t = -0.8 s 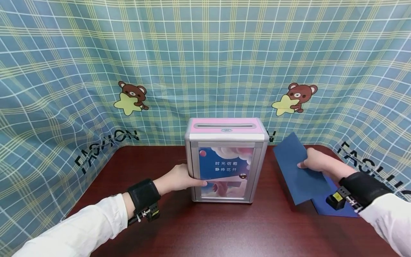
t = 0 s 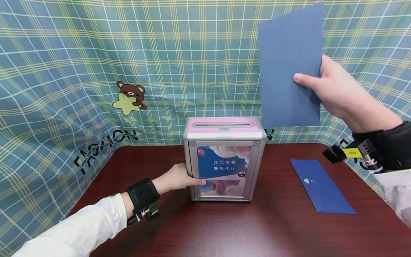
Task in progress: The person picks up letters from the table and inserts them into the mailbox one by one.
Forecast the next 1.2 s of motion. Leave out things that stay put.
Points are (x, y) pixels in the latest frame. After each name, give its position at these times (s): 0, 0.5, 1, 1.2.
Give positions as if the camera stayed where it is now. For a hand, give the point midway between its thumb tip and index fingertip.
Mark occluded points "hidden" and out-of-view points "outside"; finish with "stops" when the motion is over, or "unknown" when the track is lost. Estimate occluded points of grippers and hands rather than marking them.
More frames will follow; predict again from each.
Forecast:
grey-blue envelope: (291, 69) (243, 54) (227, 76) (226, 85)
right hand: (298, 67) (251, 60) (235, 82) (235, 90)

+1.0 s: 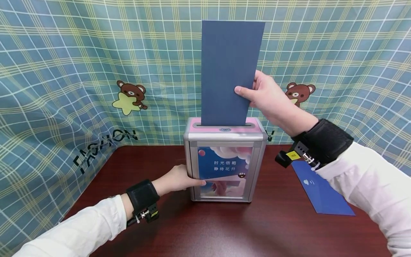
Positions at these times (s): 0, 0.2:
grey-blue envelope: (229, 76) (228, 84)
right hand: (237, 81) (237, 89)

